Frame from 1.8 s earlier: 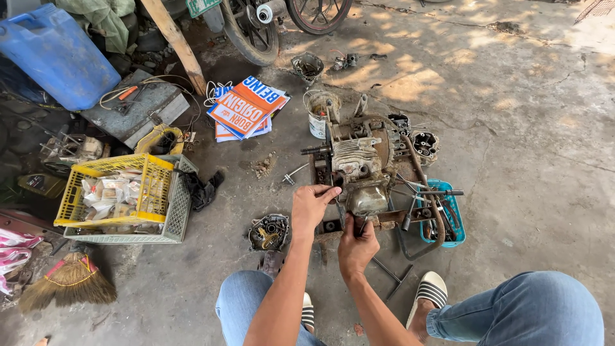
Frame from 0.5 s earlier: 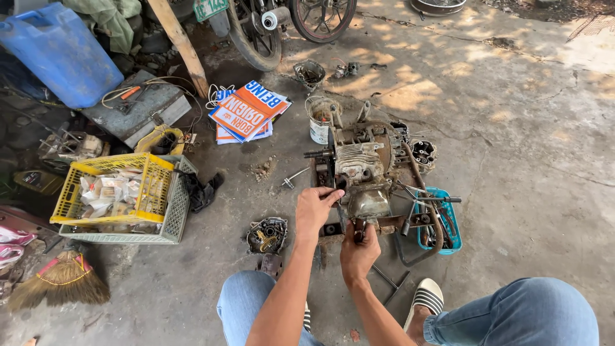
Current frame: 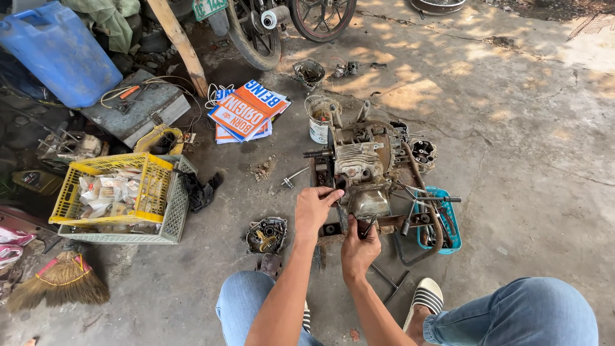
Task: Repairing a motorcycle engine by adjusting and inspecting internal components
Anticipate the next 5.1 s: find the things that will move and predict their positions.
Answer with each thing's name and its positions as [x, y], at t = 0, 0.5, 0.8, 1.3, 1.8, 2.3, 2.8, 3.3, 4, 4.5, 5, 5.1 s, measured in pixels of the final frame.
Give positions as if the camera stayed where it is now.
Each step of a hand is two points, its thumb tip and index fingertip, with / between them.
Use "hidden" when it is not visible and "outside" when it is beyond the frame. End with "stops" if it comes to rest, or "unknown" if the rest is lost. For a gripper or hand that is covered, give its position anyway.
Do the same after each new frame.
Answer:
small dark metal pliers: [364, 228] [362, 232] [388, 243] [420, 220] [422, 221] [421, 224] [464, 223] [440, 210] [424, 199] [425, 202] [401, 203] [397, 202]
right hand: [352, 217]/[352, 226] [351, 224]/[358, 232] [378, 243]/[382, 235] [415, 226]/[418, 222] [414, 224]/[421, 223] [414, 225]/[419, 226] [460, 217]/[455, 218] [428, 202]/[426, 208] [417, 205]/[419, 206] [418, 208]/[423, 208] [402, 211]/[399, 201] [399, 207]/[390, 207]

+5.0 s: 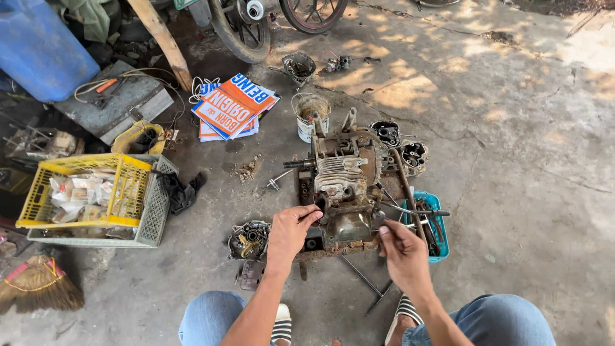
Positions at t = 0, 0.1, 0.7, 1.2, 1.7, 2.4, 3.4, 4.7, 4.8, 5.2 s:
small dark metal pliers: [381, 224] [377, 223] [398, 210] [377, 224] [376, 222] [378, 209] [374, 196] [372, 217] stops
right hand: [382, 234]/[379, 221] [379, 229]/[369, 228] [401, 221]/[396, 218] [383, 224]/[371, 236] [382, 225]/[378, 231] [386, 211]/[386, 214] [385, 196]/[390, 200] [378, 216]/[373, 237] stops

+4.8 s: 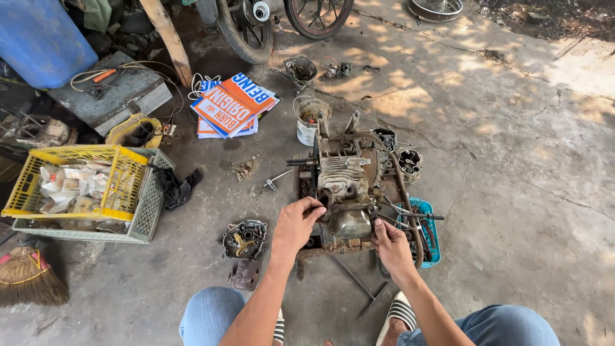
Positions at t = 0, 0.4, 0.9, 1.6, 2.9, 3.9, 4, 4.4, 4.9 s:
small dark metal pliers: [374, 217] [374, 221] [375, 217] [380, 209] [374, 220] [372, 221] [374, 218] [376, 210] [379, 204]
right hand: [379, 219]/[373, 239] [377, 221]/[375, 240] [379, 222]/[376, 231] [383, 217]/[392, 235] [380, 225]/[373, 242] [374, 226]/[374, 232] [377, 225]/[376, 233] [386, 216]/[393, 229] [398, 200]/[401, 205]

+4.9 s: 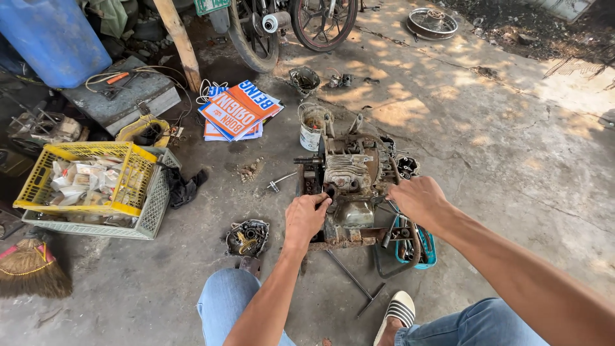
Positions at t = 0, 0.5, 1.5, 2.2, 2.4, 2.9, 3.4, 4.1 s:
small dark metal pliers: [382, 198] [381, 201] [377, 207] [381, 204] [383, 203] [381, 195] [396, 183] [377, 211]
right hand: [400, 194]/[403, 199] [414, 194]/[418, 207] [383, 214]/[385, 213] [387, 212]/[390, 227] [392, 203]/[394, 222] [393, 193]/[406, 196] [408, 184]/[413, 196] [383, 215]/[372, 232]

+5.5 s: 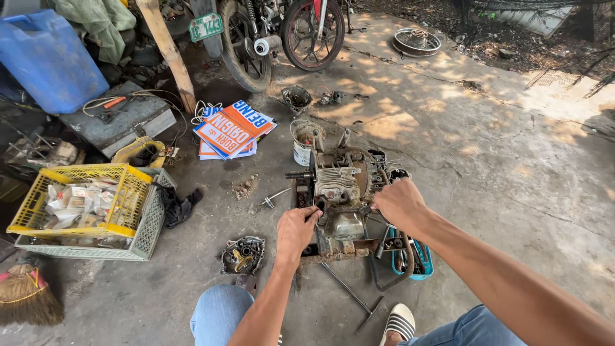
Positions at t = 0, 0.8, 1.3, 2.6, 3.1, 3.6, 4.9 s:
small dark metal pliers: [372, 208] [372, 216] [373, 221] [376, 219] [374, 214] hidden [365, 214]
right hand: [380, 203]/[391, 211] [379, 195]/[387, 197] [376, 227]/[372, 247] [381, 224]/[387, 239] [389, 211]/[396, 224] [382, 200]/[394, 209] [372, 217]/[372, 216]

